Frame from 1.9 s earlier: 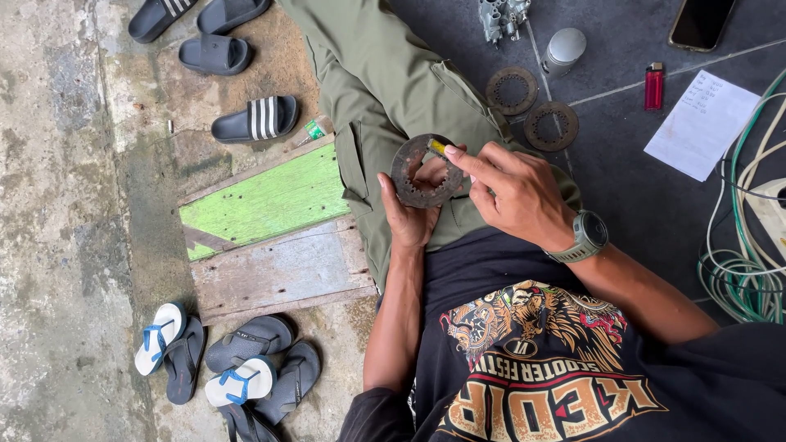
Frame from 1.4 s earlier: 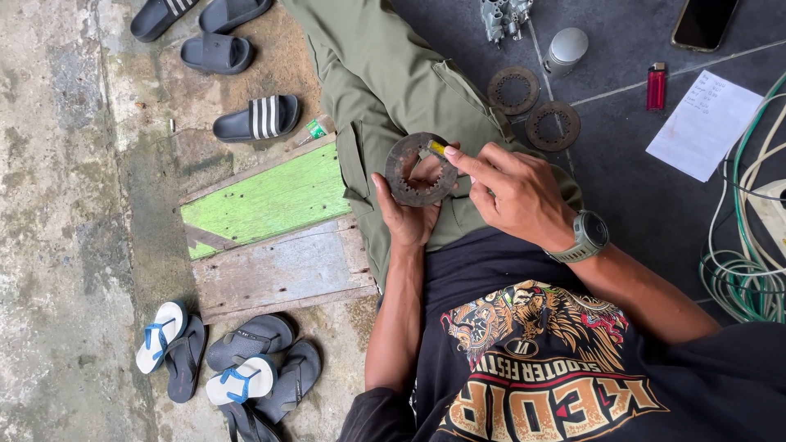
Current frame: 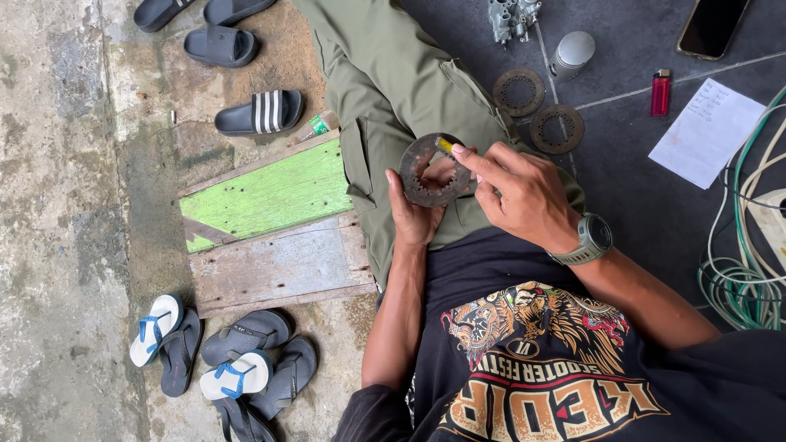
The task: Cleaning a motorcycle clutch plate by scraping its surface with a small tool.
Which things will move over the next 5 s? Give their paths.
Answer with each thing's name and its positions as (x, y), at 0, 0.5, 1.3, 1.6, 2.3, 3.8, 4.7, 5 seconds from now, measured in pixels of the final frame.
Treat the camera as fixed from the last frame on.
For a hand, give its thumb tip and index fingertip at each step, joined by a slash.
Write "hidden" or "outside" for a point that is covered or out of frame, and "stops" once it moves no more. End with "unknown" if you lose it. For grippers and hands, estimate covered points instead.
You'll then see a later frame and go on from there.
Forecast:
toothed brown clutch plate: (435, 169) (431, 168) (431, 170) (436, 172) (416, 170) (424, 171) (418, 174) (418, 174)
left hand: (386, 171)/(438, 139) (381, 170)/(429, 132) (380, 171)/(428, 134) (387, 171)/(434, 135) (365, 177)/(414, 142) (371, 179)/(426, 144) (369, 178)/(417, 149) (368, 177)/(418, 147)
right hand: (488, 173)/(454, 150) (488, 175)/(454, 154) (486, 174)/(453, 153) (487, 174)/(454, 151) (471, 170)/(433, 150) (458, 169)/(431, 145) (470, 167)/(429, 149) (471, 167)/(436, 150)

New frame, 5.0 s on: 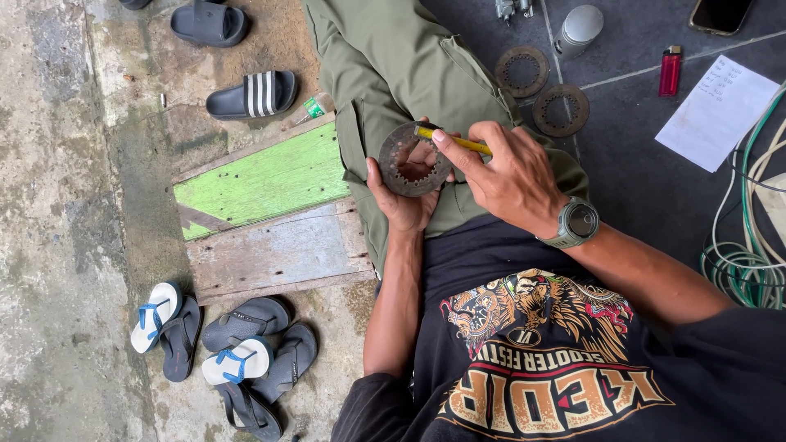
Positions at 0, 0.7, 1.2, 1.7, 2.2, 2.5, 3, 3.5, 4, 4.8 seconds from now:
toothed brown clutch plate: (415, 160) (423, 162) (426, 164) (431, 165) (427, 165) (434, 168) (423, 166) (430, 168) (428, 166) (421, 166)
left hand: (363, 163)/(415, 131) (367, 162)/(425, 139) (374, 163)/(431, 150) (379, 163)/(440, 145) (375, 164)/(438, 148) (384, 165)/(449, 151) (369, 164)/(427, 148) (379, 162)/(434, 162) (377, 164)/(431, 164) (366, 159)/(425, 158)

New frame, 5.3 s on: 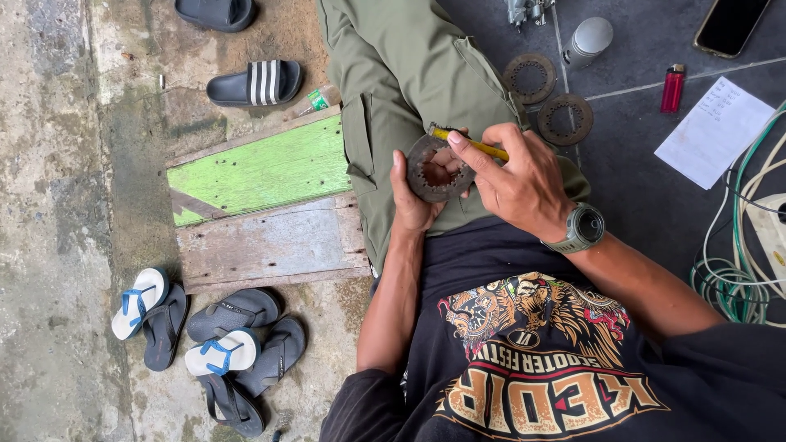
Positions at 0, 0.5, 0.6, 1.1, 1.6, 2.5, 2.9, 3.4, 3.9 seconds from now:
left hand: (390, 154)/(442, 167) (389, 154)/(444, 166) (378, 154)/(432, 162) (387, 157)/(440, 162) (394, 156)/(461, 153) (384, 161)/(440, 160) (385, 160)/(444, 162) (386, 157)/(459, 148) (386, 150)/(458, 143)
right hand: (485, 157)/(448, 135) (485, 158)/(449, 137) (484, 156)/(450, 138) (484, 158)/(448, 137) (485, 160)/(446, 138) (483, 160)/(448, 138) (479, 161)/(446, 140) (477, 161)/(445, 137) (471, 167)/(436, 146)

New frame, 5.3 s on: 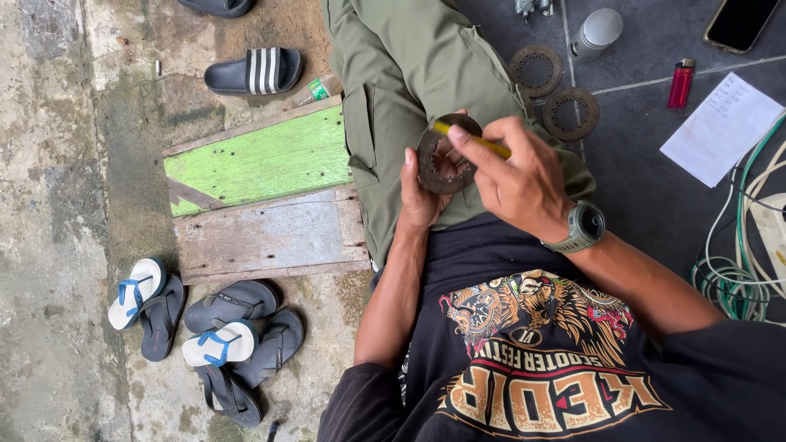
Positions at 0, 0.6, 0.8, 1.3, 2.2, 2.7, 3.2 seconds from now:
left hand: (405, 148)/(462, 124) (405, 154)/(469, 133) (400, 154)/(469, 132) (386, 153)/(456, 141) (407, 148)/(480, 142) (397, 147)/(455, 158) (393, 144)/(471, 128)

